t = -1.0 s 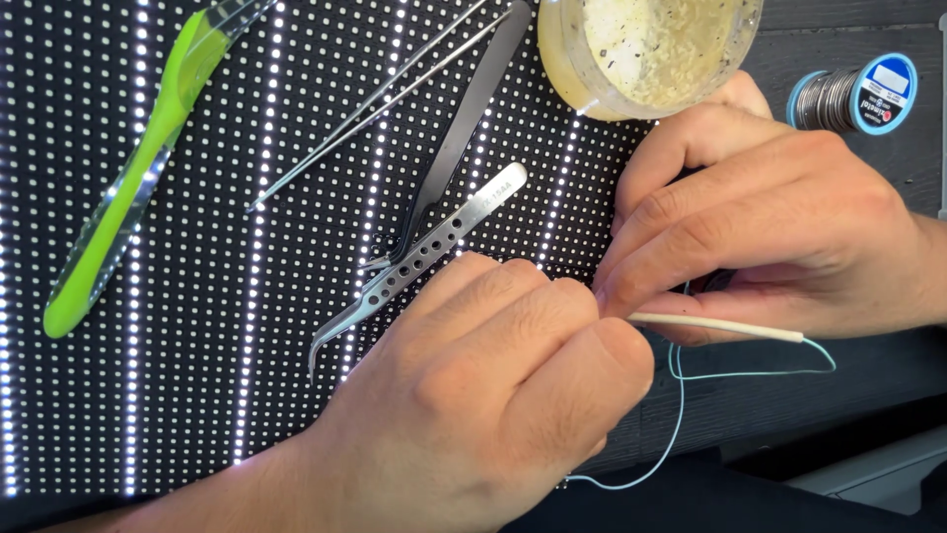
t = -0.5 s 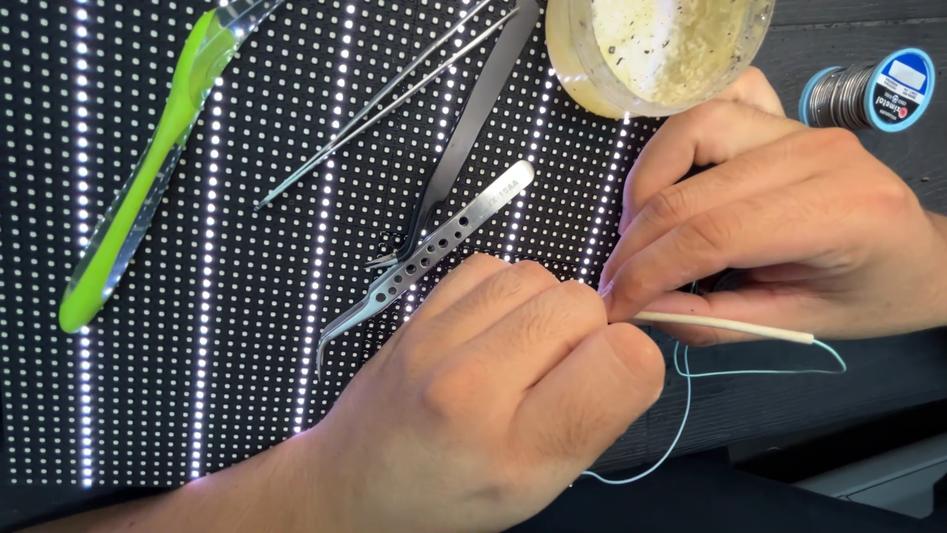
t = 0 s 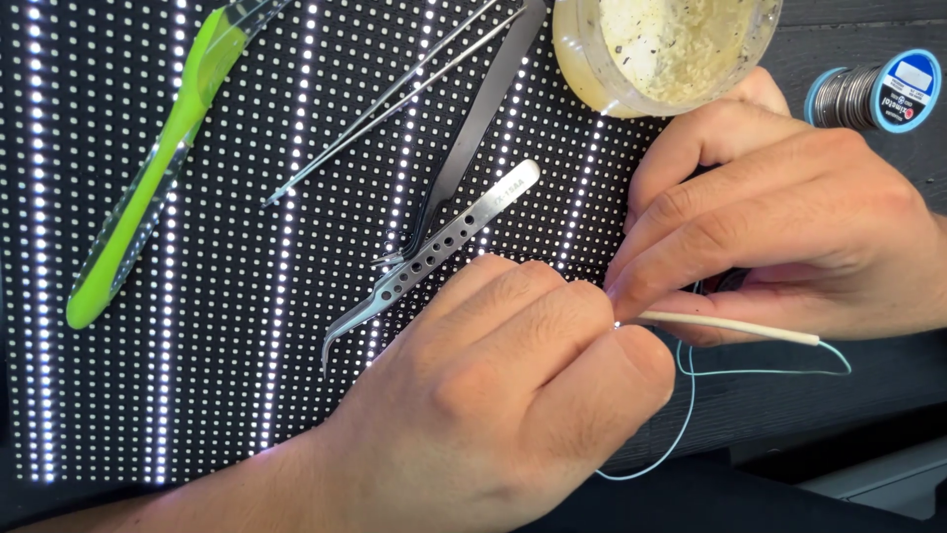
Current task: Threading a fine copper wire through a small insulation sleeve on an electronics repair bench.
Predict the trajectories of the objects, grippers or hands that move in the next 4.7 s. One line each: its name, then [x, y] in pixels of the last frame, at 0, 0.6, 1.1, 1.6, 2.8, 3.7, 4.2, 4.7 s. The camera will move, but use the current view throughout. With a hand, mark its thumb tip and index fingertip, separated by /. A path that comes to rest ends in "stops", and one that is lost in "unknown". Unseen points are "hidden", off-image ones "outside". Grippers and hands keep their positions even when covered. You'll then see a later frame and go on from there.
thin light-blue wire with cream insulation sleeve: [729, 324] [728, 323] [732, 323] [734, 325] [760, 313] [761, 318] [769, 319] [774, 319]
left hand: [615, 319]/[590, 399] [608, 322]/[592, 396] [616, 319]/[590, 400] [609, 318]/[589, 404] [627, 329]/[609, 404] [633, 332]/[607, 409] [645, 330]/[623, 397] [664, 344]/[638, 393]
right hand: [644, 316]/[621, 309] [642, 314]/[621, 308] [647, 311]/[622, 310] [649, 317]/[624, 310] [673, 311]/[638, 302] [671, 311]/[638, 303] [681, 316]/[645, 307] [682, 313]/[647, 305]

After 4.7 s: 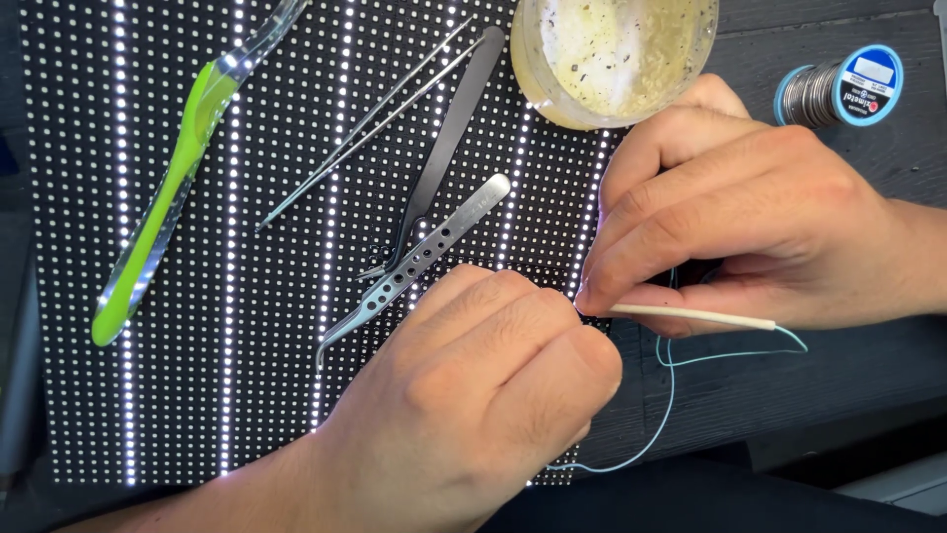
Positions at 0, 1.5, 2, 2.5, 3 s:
thin light-blue wire with cream insulation sleeve: [692, 314] [712, 310] stops
left hand: [590, 341]/[572, 386] [600, 364]/[588, 385] [602, 368]/[590, 391] stops

